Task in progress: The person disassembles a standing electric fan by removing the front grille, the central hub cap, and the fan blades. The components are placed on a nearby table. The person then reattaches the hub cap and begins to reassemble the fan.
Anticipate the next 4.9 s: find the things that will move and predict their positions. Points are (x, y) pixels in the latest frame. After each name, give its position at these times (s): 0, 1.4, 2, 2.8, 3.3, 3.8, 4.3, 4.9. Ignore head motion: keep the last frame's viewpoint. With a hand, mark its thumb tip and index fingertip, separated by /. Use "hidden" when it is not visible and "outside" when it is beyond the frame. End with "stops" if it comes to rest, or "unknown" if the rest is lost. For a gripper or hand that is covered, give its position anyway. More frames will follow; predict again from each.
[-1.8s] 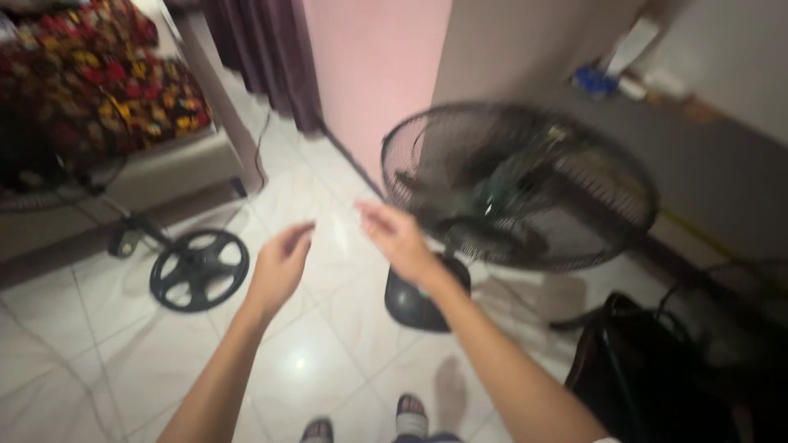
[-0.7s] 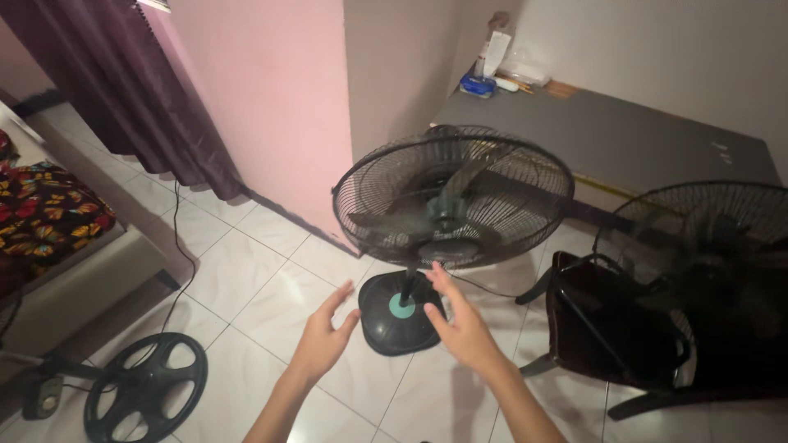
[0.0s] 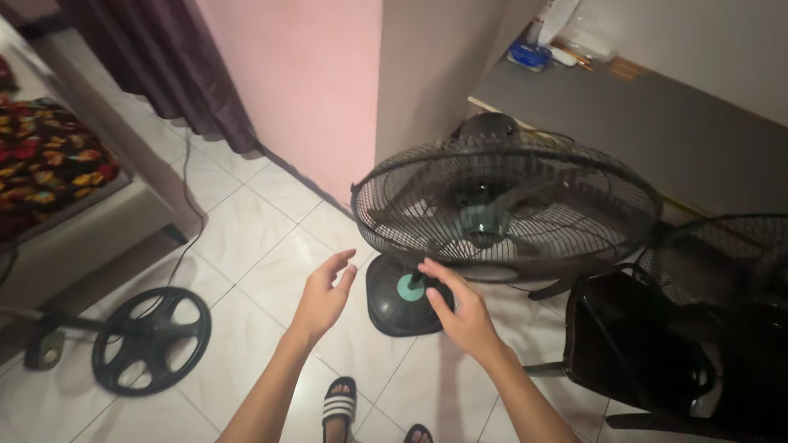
black wire front fan grille: (499, 228) (475, 227) (464, 239) (468, 210) (467, 210) (470, 213) stops
black and teal standing fan: (468, 215) (472, 213) (457, 213) (465, 202) (459, 188) (452, 195) (452, 194) (447, 189)
left hand: (354, 269)/(354, 254) (384, 228)/(394, 229) (387, 237)/(401, 238) (343, 214)/(364, 216) (318, 192)/(325, 180) (328, 195)/(327, 186) (334, 200)/(329, 197) (325, 204)/(324, 203)
right hand: (432, 296)/(428, 264) (386, 269)/(389, 241) (387, 285)/(388, 261) (501, 303)/(497, 296) (585, 251)/(600, 243) (580, 242)/(578, 228) (583, 241)/(582, 233) (592, 239)/(571, 232)

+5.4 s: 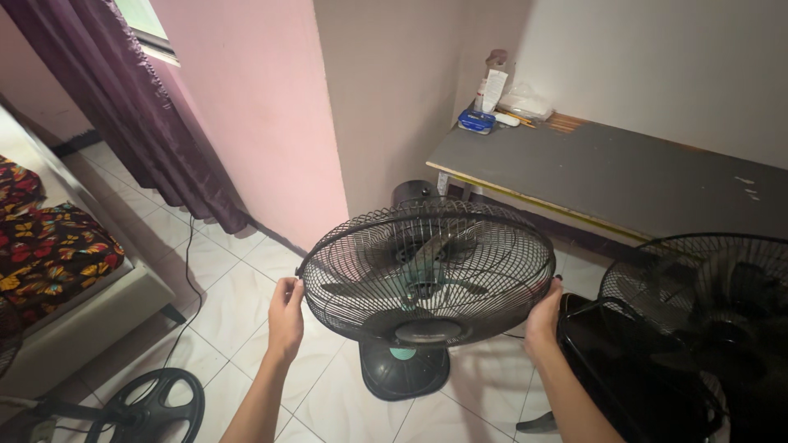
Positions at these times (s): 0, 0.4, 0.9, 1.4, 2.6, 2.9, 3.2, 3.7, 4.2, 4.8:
black wire front fan grille: (428, 285) (426, 278) (425, 279) (424, 281) (427, 345) (436, 348) (451, 377) outside outside outside
black and teal standing fan: (416, 252) (416, 251) (417, 254) (419, 252) (435, 357) stops
left hand: (299, 283)/(304, 290) (284, 268)/(298, 277) (287, 249)/(295, 263) (292, 286)/(279, 265) (288, 339)/(304, 330) (301, 339)/(318, 337) (324, 332)/(339, 335) (361, 406)/(385, 354) (408, 427)/(439, 368) outside
right hand: (559, 283)/(540, 275) (559, 279)/(543, 276) (552, 280)/(543, 276) (552, 279)/(542, 277) (567, 326)/(553, 315) (576, 327)/(561, 320) (633, 379)/(606, 364) outside outside unknown

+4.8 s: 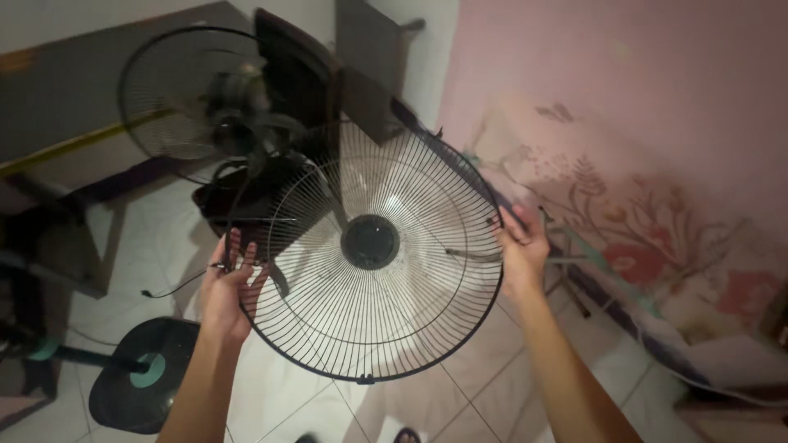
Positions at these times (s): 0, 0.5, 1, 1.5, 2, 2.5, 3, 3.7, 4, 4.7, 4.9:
black wire front fan grille: (369, 246) (432, 202) (453, 151) (464, 96) (428, 56) (373, 25) outside outside outside (197, 46) (195, 51)
left hand: (247, 268)/(232, 231) (326, 181)/(322, 161) (362, 137)/(355, 120) (381, 95)/(371, 80) (345, 60)/(335, 43) (294, 28)/(282, 13) (251, 20)/(235, 11) (174, 7)/(157, 3) (161, 13)/(145, 13) (168, 87)/(163, 91) (169, 96)/(163, 98)
right hand: (498, 232)/(514, 213) (558, 214)/(574, 197) (568, 153)/(581, 140) (556, 86)/(562, 75) (513, 37)/(519, 25) (454, 4)/outside outside outside outside (224, 17)/(218, 10) (220, 17)/(215, 11)

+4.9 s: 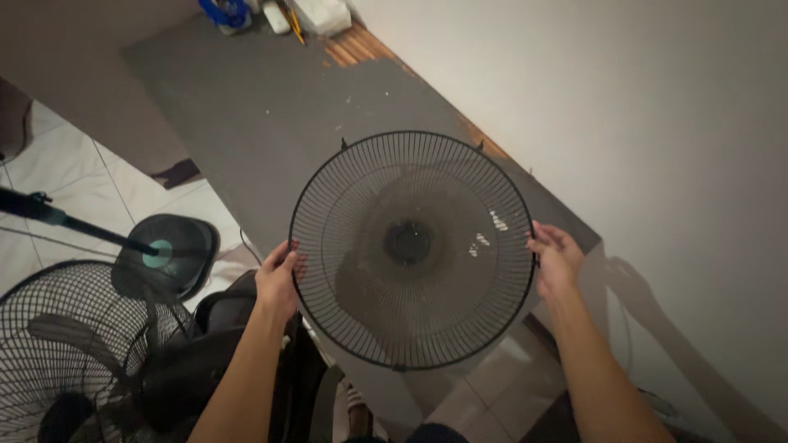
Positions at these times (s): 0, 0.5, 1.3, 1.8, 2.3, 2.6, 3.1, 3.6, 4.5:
left hand: (296, 252)/(298, 242) (294, 252)/(299, 242) (111, 337)/(107, 302) outside outside outside outside outside outside
right hand: (533, 242)/(543, 229) (526, 244)/(533, 231) (320, 243)/(314, 206) outside outside outside outside outside outside

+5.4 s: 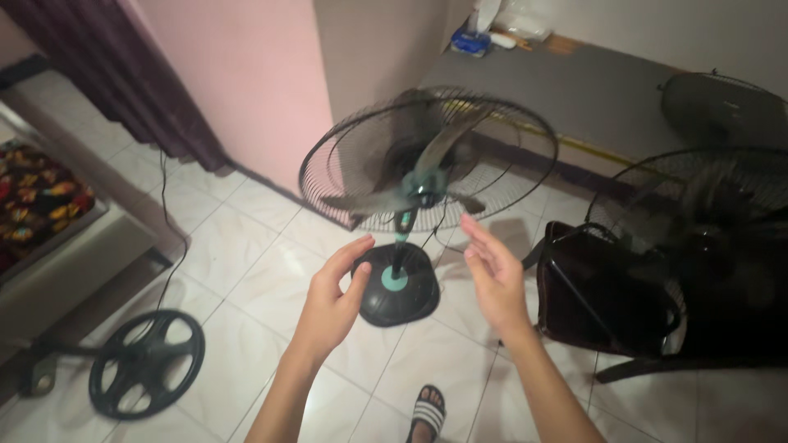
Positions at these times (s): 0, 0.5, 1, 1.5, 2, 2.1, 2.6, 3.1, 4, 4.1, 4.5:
small dark hub cap: (425, 197) (425, 197) (425, 197) (425, 197) (425, 197) (425, 197) (425, 197) (418, 204) (415, 210) stops
left hand: (367, 266)/(372, 242) (410, 221)/(414, 201) (408, 191)/(415, 172) (406, 185)/(406, 157) (401, 181)/(405, 159) (401, 181)/(406, 160) (401, 187)/(407, 165) (406, 194)/(417, 170) (406, 190)/(414, 175) stops
right hand: (467, 252)/(463, 226) (480, 218)/(474, 194) (466, 198)/(463, 179) (455, 194)/(453, 178) (450, 192)/(446, 176) (450, 191)/(447, 173) (438, 214)/(432, 209) (410, 209)/(405, 222) (414, 214)/(403, 223) stops

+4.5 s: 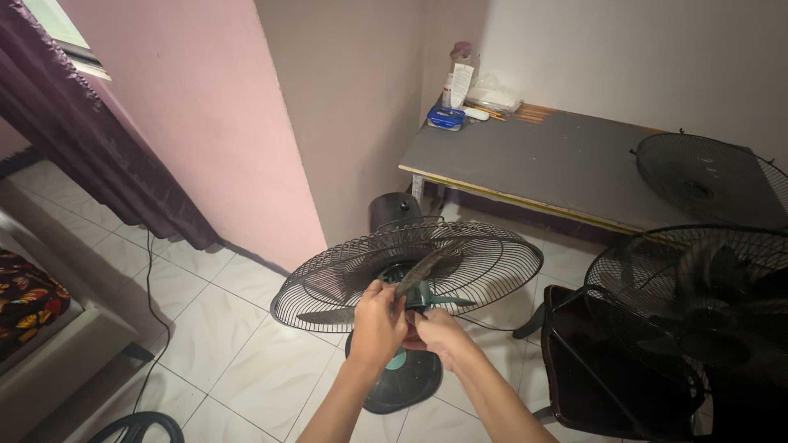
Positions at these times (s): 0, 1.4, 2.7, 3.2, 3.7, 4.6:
left hand: (400, 300)/(402, 288) (403, 298)/(405, 293) (400, 299)/(400, 294) (399, 299)/(402, 291) (399, 302)/(406, 292) (398, 341)/(396, 335)
right hand: (409, 313)/(400, 321) (409, 312)/(398, 325) (398, 318)/(416, 329) (397, 308)/(407, 319) (398, 317)/(416, 330) (403, 326)/(420, 332)

